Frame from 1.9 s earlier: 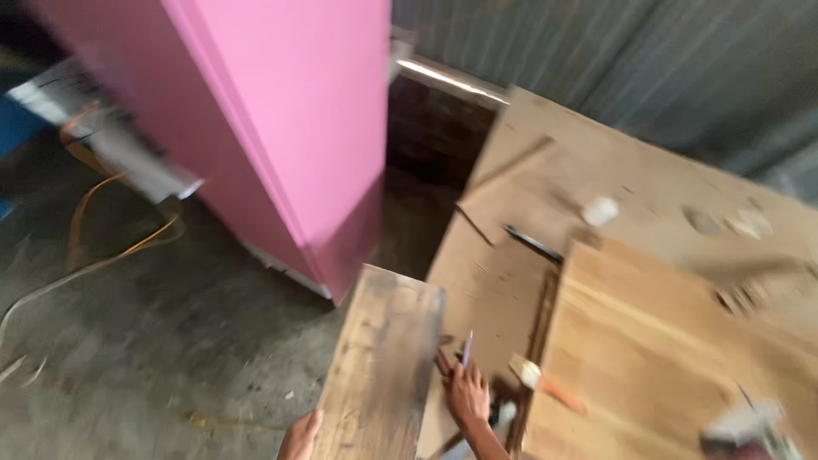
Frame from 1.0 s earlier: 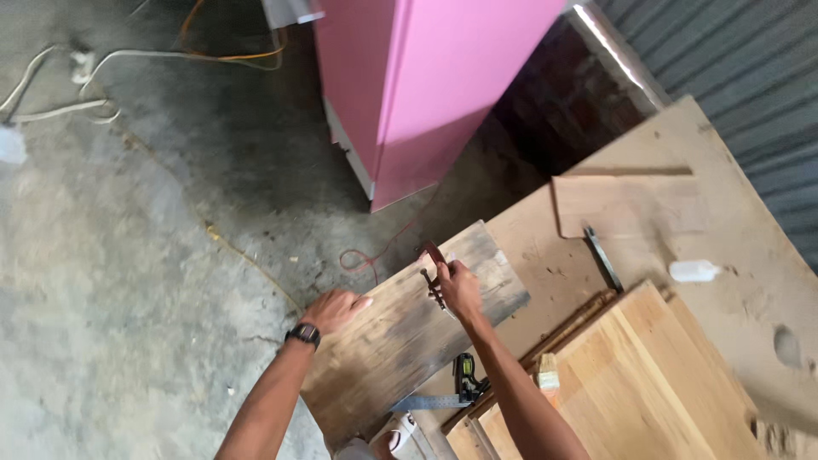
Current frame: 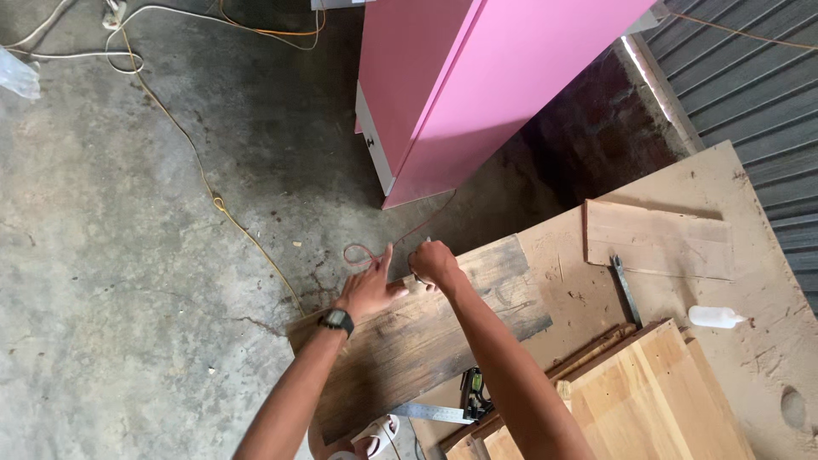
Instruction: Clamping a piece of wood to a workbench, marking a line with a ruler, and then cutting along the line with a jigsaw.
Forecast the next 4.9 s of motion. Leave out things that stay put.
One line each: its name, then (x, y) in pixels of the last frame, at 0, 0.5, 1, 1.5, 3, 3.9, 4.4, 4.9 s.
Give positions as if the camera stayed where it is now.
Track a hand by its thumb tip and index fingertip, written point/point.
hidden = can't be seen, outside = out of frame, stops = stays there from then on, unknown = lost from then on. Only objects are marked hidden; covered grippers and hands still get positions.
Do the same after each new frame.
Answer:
purple pen: (428, 241) (425, 249) (412, 264) (438, 251) (502, 353) stops
left hand: (410, 293)/(392, 253) (420, 296)/(416, 269) (417, 292)/(419, 267) (424, 283)/(420, 259) (465, 305)/(460, 297) (437, 432)/(434, 413) (440, 415)/(437, 405) (438, 410)/(438, 405)
right hand: (414, 277)/(422, 280) (410, 283)/(418, 288) (452, 298)/(420, 294) (412, 281)/(425, 292) (464, 386)/(480, 377) (463, 400)/(482, 378) stops

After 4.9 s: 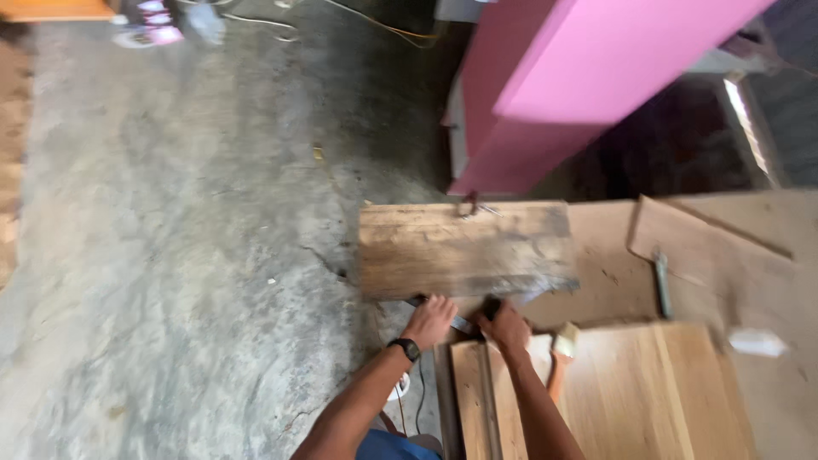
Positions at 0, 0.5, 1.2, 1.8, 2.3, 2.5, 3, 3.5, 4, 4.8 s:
purple pen: (525, 295) (453, 319) (453, 315) (453, 316) (459, 313) (456, 316) (467, 324) (446, 323) (427, 323) (435, 365)
combination square: (465, 325) (465, 325) (465, 325) (469, 327) (483, 318) (486, 281) (424, 364) (381, 433) (393, 321) (379, 295)
left hand: (453, 319)/(455, 315) (448, 324)/(447, 318) (448, 322)/(445, 312) (449, 331)/(439, 321) (466, 300)/(455, 299) (459, 266)/(463, 253) (364, 364)/(359, 368) (337, 384)/(333, 357) (386, 361)/(381, 339) (389, 313)/(388, 326)
right hand: (481, 326)/(503, 318) (438, 367)/(449, 344) (448, 357)/(446, 345) (447, 362)/(445, 345) (446, 364)/(448, 346) (449, 363)/(450, 348) (444, 363)/(440, 341) outside (397, 358)/(406, 351) (416, 374)/(411, 370)

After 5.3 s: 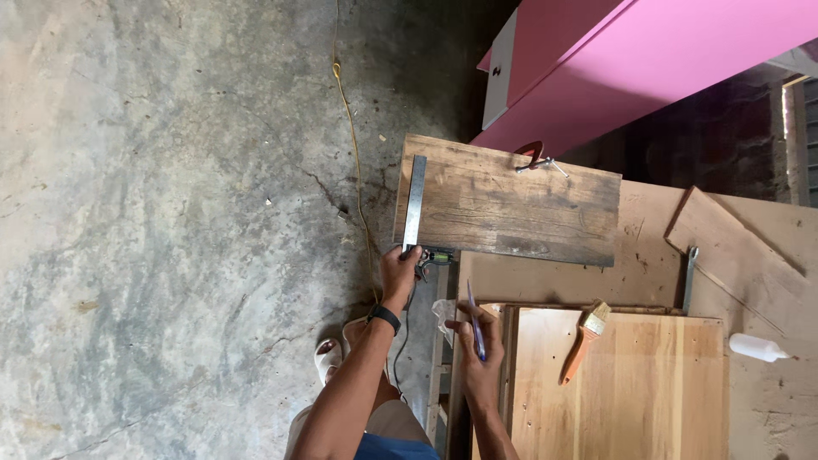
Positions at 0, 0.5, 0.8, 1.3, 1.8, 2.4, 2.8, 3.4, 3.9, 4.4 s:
purple pen: (477, 327) (483, 309) (464, 232) (444, 213) (434, 206) (426, 212) (427, 218) (438, 209) (431, 208) (465, 227)
right hand: (468, 330)/(467, 319) (472, 292)/(457, 280) (433, 225)/(431, 224) (423, 213)/(422, 212) (415, 210)/(413, 212) (409, 225)/(411, 227) (410, 228)/(413, 231) (418, 224)/(416, 226) (416, 220)/(413, 223) (436, 224)/(430, 224)

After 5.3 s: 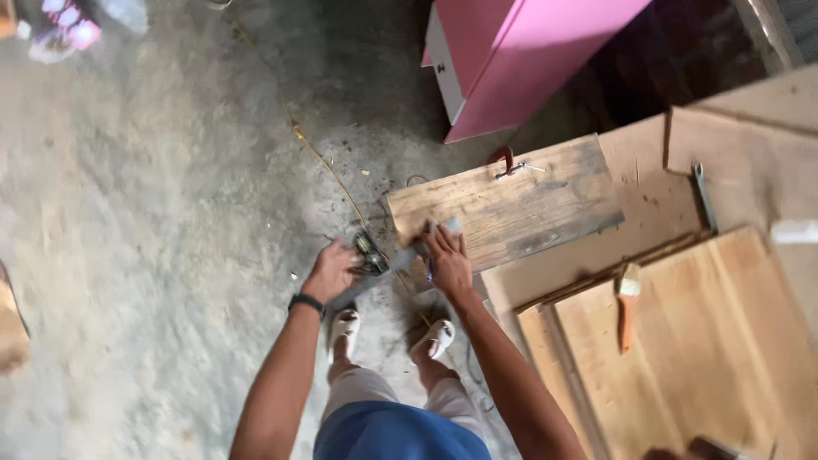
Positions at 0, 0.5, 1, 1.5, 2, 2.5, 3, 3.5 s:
purple pen: (429, 259) (462, 281) (445, 322) (444, 280) (438, 277) stops
combination square: (386, 267) (409, 255) stops
left hand: (344, 233)/(362, 251) (403, 256)/(388, 256) (402, 252)/(394, 252) stops
right hand: (418, 260)/(417, 235) (443, 273)/(464, 261) (438, 305)/(434, 291) (422, 273)/(423, 267) stops

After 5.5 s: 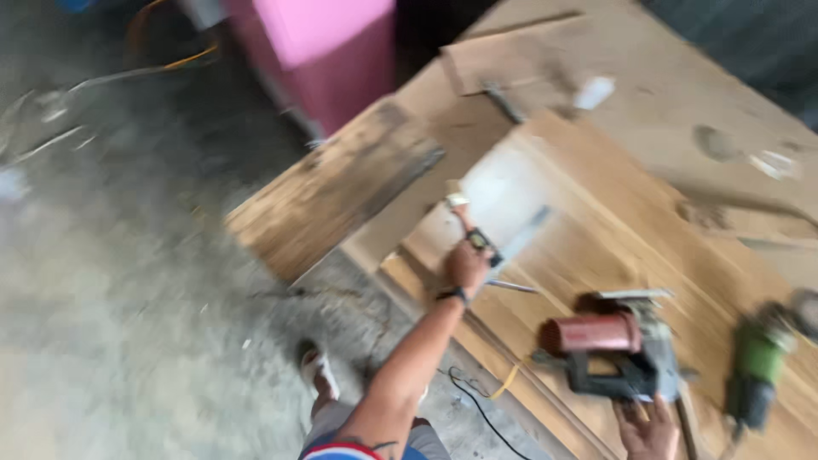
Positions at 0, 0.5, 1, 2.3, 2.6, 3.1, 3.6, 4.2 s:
red and gray jigsaw: (616, 349) (561, 339) (487, 325) (284, 308) (278, 307) (271, 304) stops
left hand: (491, 257)/(483, 259) (332, 286)/(333, 281) (249, 230)/(240, 222) (248, 227)/(246, 212) (251, 226)/(247, 213) (247, 224)/(244, 211) (247, 224)/(241, 210) (239, 228)/(240, 211)

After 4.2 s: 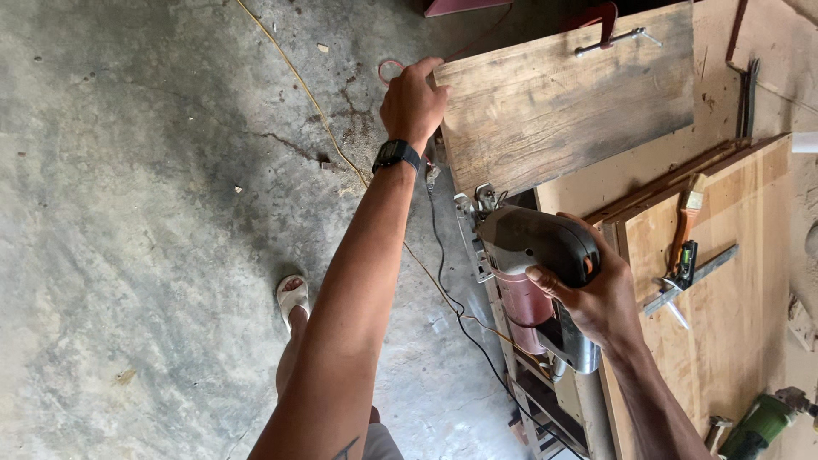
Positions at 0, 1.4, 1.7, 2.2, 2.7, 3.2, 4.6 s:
red and gray jigsaw: (537, 268) (536, 263) (534, 262) (534, 259) (533, 255) (532, 251) (531, 247)
right hand: (532, 279)/(557, 227) (529, 271)/(558, 219) (528, 268)/(557, 217) (526, 266)/(557, 214) (527, 259)/(557, 210) (528, 256)/(556, 208) (523, 247)/(561, 195)

